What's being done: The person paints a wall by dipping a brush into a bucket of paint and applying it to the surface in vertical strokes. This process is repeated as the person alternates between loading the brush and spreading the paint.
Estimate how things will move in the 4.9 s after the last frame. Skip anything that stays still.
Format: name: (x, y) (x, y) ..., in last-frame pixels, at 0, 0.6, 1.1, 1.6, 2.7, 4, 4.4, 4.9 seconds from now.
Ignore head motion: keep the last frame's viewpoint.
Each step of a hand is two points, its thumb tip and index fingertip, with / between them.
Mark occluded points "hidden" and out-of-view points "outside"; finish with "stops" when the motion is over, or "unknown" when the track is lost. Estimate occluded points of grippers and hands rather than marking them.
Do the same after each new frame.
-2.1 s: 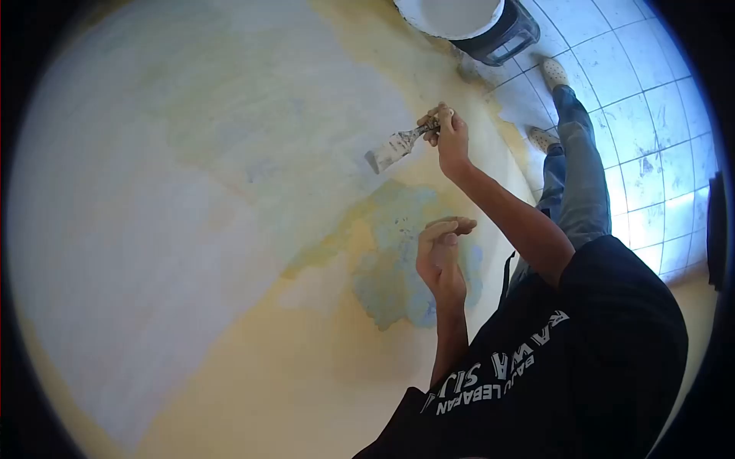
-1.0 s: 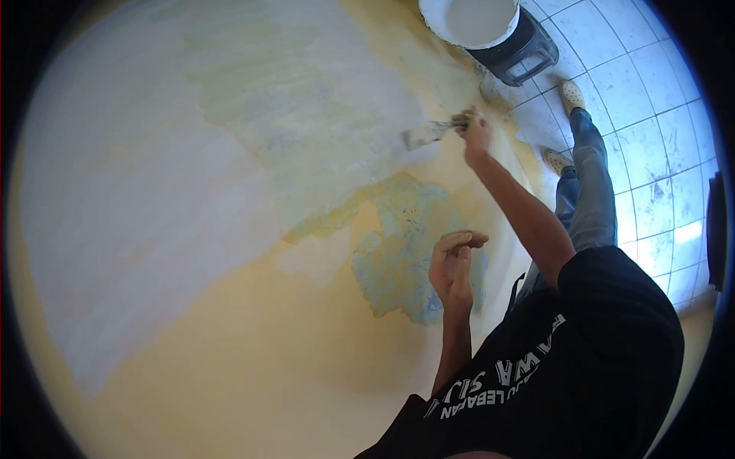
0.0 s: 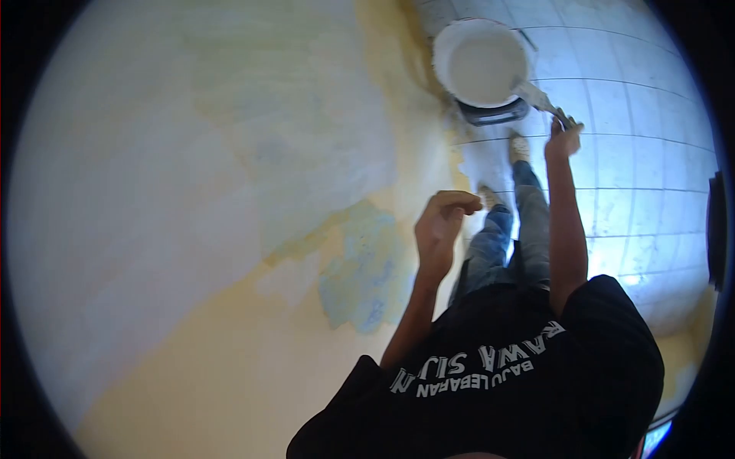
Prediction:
paint-stained flat paintbrush: (544, 103) (493, 47) (483, 60) (471, 55) (484, 48) (483, 62) (489, 64) (479, 62)
left hand: (461, 210)/(468, 198) (434, 175)/(432, 162) (437, 183)/(435, 172) (413, 172)/(413, 165) (424, 206)/(422, 197) (413, 184)/(408, 174) (418, 192)/(413, 184) (476, 97)/(483, 95)
right hand: (578, 121)/(567, 115) (494, 36)/(490, 36) (478, 56)/(477, 55) (465, 52)/(464, 52) (473, 28)/(484, 31) (480, 56)/(477, 54) (482, 55)/(478, 53) (470, 56)/(468, 56)

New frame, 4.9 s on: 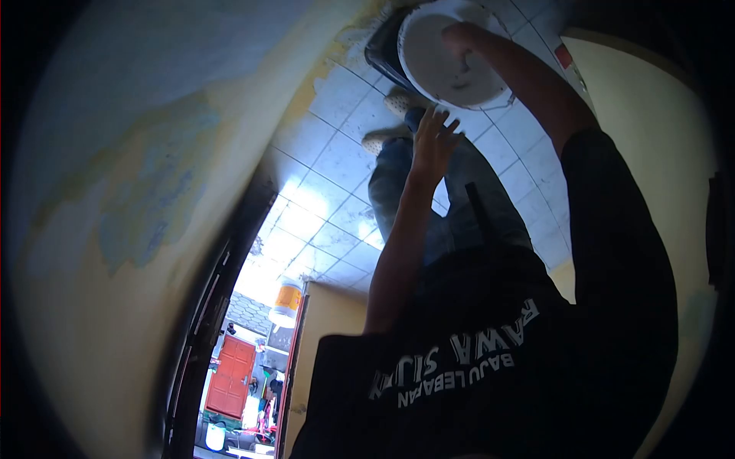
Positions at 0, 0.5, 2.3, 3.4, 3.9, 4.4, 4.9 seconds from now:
paint-stained flat paintbrush: (464, 64) (463, 69) (453, 64) (476, 57) (461, 61) (472, 67) (479, 70)
left hand: (434, 115)/(437, 107) (422, 97)/(441, 92) (400, 124)/(411, 113) (404, 126)/(417, 110) (424, 118)/(434, 107) (366, 141)/(377, 124) (338, 157)/(351, 126)
right hand: (465, 54)/(463, 50) (462, 56)/(459, 52) (453, 40)/(454, 42) (476, 55)/(483, 52) (474, 60)/(477, 53) (478, 67)/(484, 67) (491, 76)/(493, 69)

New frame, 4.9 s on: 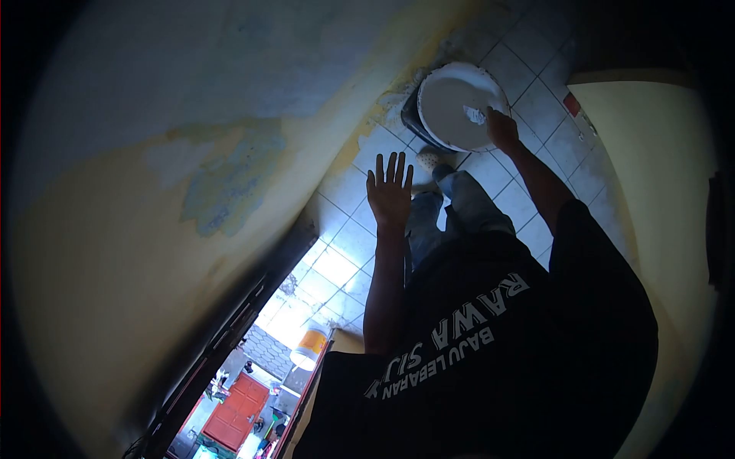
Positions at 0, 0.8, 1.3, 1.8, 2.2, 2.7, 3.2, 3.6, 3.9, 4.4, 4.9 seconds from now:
paint-stained flat paintbrush: (480, 117) (484, 113) (437, 59) hidden hidden hidden hidden hidden hidden hidden hidden
left hand: (370, 171)/(381, 153) (320, 177)/(331, 145) (209, 258)/(213, 229) (180, 343)/(178, 329) (179, 347)/(177, 338) stops
right hand: (490, 120)/(491, 114) (490, 130)/(487, 120) (453, 116)/(462, 90) unknown

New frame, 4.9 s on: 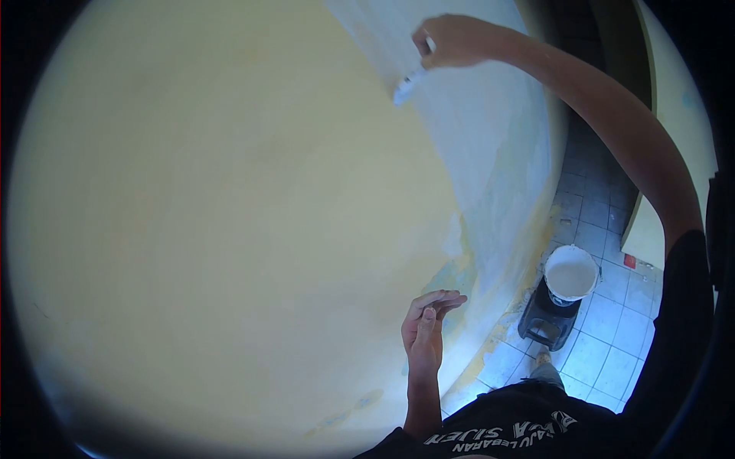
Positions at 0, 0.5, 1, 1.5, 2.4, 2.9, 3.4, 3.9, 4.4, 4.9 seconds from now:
paint-stained flat paintbrush: (412, 78) (444, 126) (440, 125) (436, 123) outside (407, 26) (443, 108) (447, 134) (471, 205) (444, 144)
right hand: (432, 63)/(439, 55) (464, 115)/(470, 107) (438, 33)/(444, 27) (454, 114)/(459, 104) (414, 2)/outside (433, 34)/(443, 28) (467, 128)/(474, 124) (465, 133)/(471, 127) (480, 191)/(484, 185) (457, 164)/(460, 157)

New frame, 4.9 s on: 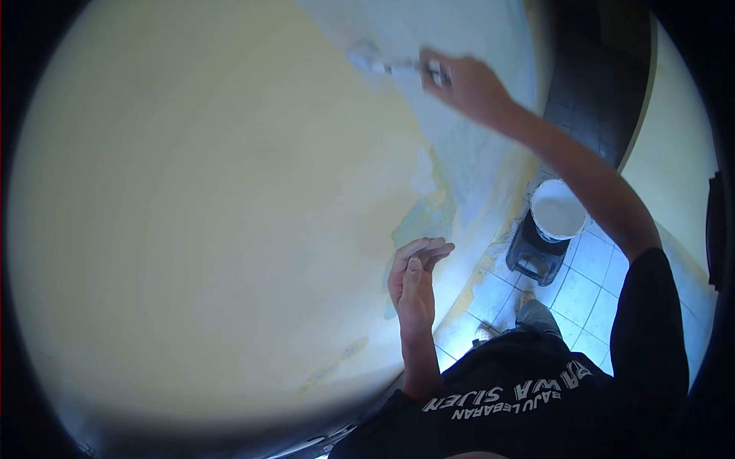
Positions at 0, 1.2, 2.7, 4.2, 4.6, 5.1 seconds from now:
paint-stained flat paintbrush: (399, 68) (425, 274) (465, 59) outside outside outside
left hand: (400, 279)/(412, 256) (288, 344)/(300, 338) (230, 264)/(251, 242) (181, 155)/(204, 127) (182, 144)/(205, 117) (167, 152)/(187, 122)
right hand: (417, 90)/(421, 82) (421, 281)/(423, 275) (527, 53)/(504, 60) unknown

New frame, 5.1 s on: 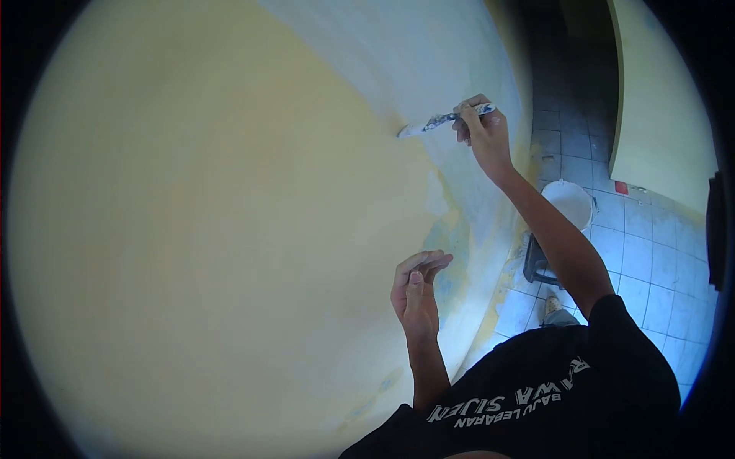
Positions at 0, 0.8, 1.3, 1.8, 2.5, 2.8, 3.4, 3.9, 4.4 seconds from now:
paint-stained flat paintbrush: (442, 119) (454, 154) hidden hidden hidden hidden (444, 145) (536, 172) (564, 231)
right hand: (457, 102)/(455, 111) (469, 142)/(467, 149) (430, 80)/(426, 90) (429, 106)/(428, 114) (377, 50)/(384, 67) unknown

